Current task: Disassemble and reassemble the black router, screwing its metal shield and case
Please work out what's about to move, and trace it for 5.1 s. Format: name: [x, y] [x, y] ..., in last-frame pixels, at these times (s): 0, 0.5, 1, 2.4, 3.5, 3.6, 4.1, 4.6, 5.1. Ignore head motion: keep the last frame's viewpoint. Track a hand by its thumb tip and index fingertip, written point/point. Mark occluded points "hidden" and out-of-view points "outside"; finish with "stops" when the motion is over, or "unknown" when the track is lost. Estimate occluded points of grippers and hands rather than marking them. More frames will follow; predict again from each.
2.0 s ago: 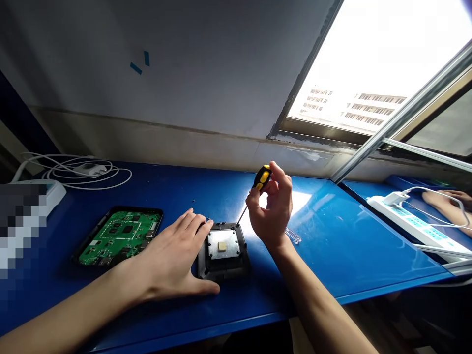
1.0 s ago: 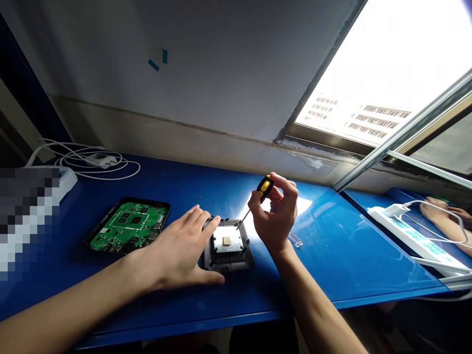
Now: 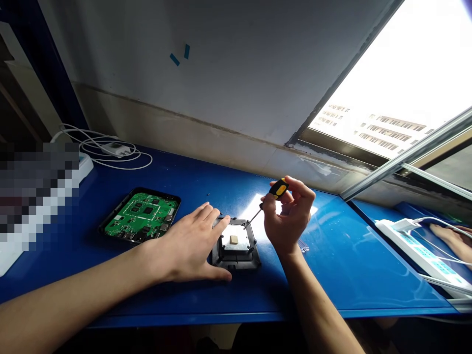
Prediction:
left hand: [233, 279]/[231, 218] [234, 276]/[233, 216] [232, 275]/[234, 218] [233, 276]/[240, 248] [233, 276]/[238, 251] [233, 276]/[238, 251] [232, 274]/[239, 251] [234, 270]/[242, 244] [237, 245]/[235, 222]
right hand: [265, 195]/[286, 180] [276, 190]/[287, 183] [275, 190]/[283, 182] [292, 195]/[286, 181] [290, 192]/[288, 182] [291, 192]/[288, 181] [281, 189]/[286, 180] [290, 191]/[288, 174] [288, 189]/[287, 176]

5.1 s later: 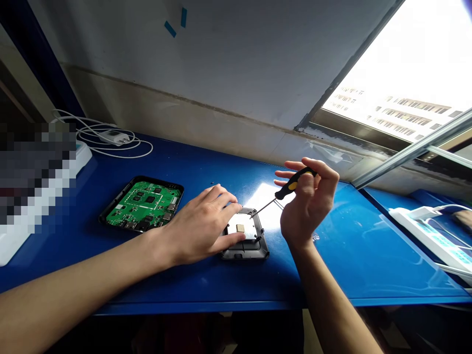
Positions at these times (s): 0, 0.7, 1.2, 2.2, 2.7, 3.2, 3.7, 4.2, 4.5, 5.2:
black and yellow screwdriver: [292, 185] [294, 183] [293, 189] [284, 194] [285, 197] [286, 199] [286, 199] [287, 200] [293, 198] [288, 196]
left hand: [245, 235]/[242, 212] [245, 236]/[242, 211] [243, 245]/[241, 220] [237, 269]/[243, 215] stops
right hand: [302, 174]/[301, 160] [297, 172]/[315, 152] [299, 174]/[311, 156] [296, 179]/[292, 170] [298, 177]/[290, 173] [294, 178]/[287, 174] [294, 179]/[293, 175] [287, 177]/[292, 179] [310, 180]/[302, 174] [302, 177]/[293, 175]

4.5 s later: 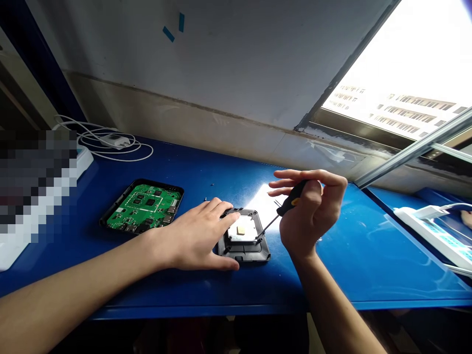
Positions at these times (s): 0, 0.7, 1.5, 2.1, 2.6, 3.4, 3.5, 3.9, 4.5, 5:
right hand: [309, 179]/[300, 173] [301, 177]/[292, 175] [297, 174]/[296, 175] [305, 176]/[297, 172] [310, 177]/[296, 168] [313, 178]/[299, 170] [320, 180]/[300, 174] [323, 180]/[307, 174] [312, 175]/[299, 175] [304, 175]/[300, 173]

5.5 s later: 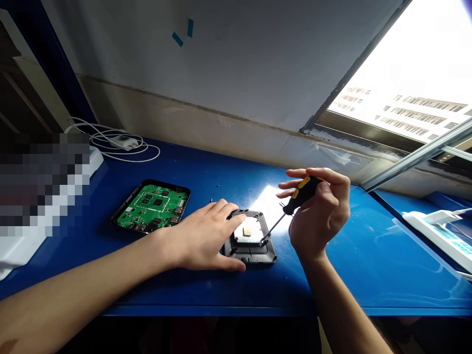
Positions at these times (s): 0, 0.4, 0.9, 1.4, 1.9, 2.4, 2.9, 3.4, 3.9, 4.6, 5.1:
left hand: [245, 271]/[246, 221] [245, 271]/[246, 221] [245, 271]/[247, 220] [245, 270]/[246, 222] [245, 270]/[249, 223] [244, 271]/[248, 223] [244, 270]/[247, 223] [244, 271]/[247, 223] [243, 270]/[248, 223] [255, 267]/[255, 221] [255, 246]/[253, 213]
right hand: [322, 180]/[310, 175] [329, 182]/[313, 175] [328, 183]/[316, 173] [324, 179]/[309, 175] [300, 179]/[302, 172] [304, 177]/[303, 171] [295, 177]/[295, 164] [300, 178]/[301, 165] [318, 177]/[317, 166] [307, 180]/[317, 169] [318, 181]/[326, 170]

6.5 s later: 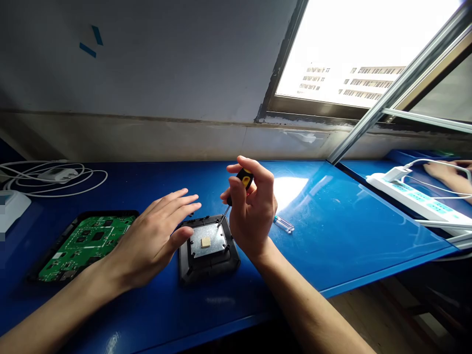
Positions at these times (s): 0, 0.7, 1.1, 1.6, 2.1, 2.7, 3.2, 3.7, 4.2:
black and yellow screwdriver: [237, 190] [238, 189] [234, 189] [232, 188] [224, 186] [226, 185] [230, 185] [213, 201] [203, 205]
left hand: [195, 232]/[203, 206] [195, 230]/[203, 213] [187, 218]/[197, 213] [185, 216]/[194, 215] [185, 213]/[190, 213] [186, 220]/[202, 211] [189, 221]/[207, 209] [178, 220]/[190, 219] [181, 229]/[188, 242]
right hand: [232, 179]/[237, 160] [234, 182]/[237, 161] [238, 178]/[240, 160] [234, 175]/[235, 159] [228, 178]/[235, 165] [230, 179]/[242, 165] [233, 180]/[247, 167] [218, 190]/[222, 173] [209, 196]/[212, 179]

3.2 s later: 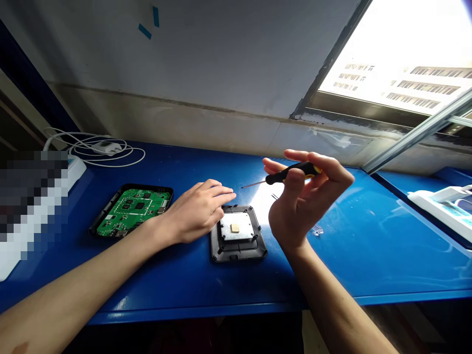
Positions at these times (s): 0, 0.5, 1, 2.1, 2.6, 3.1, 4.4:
black and yellow screwdriver: [285, 175] [264, 188] [254, 191] [220, 188] [232, 183] [235, 184] [228, 191]
left hand: [222, 206]/[238, 198] [214, 203]/[223, 205] [214, 213]/[218, 225] [215, 214]/[222, 227] [212, 217]/[218, 225] [217, 216]/[225, 219] [211, 220]/[220, 228]
right hand: [290, 170]/[311, 158] [271, 179]/[280, 161] [263, 183]/[269, 166] [240, 177]/[221, 162] [249, 173]/[231, 163] [244, 173]/[232, 163] [227, 183]/[229, 168]

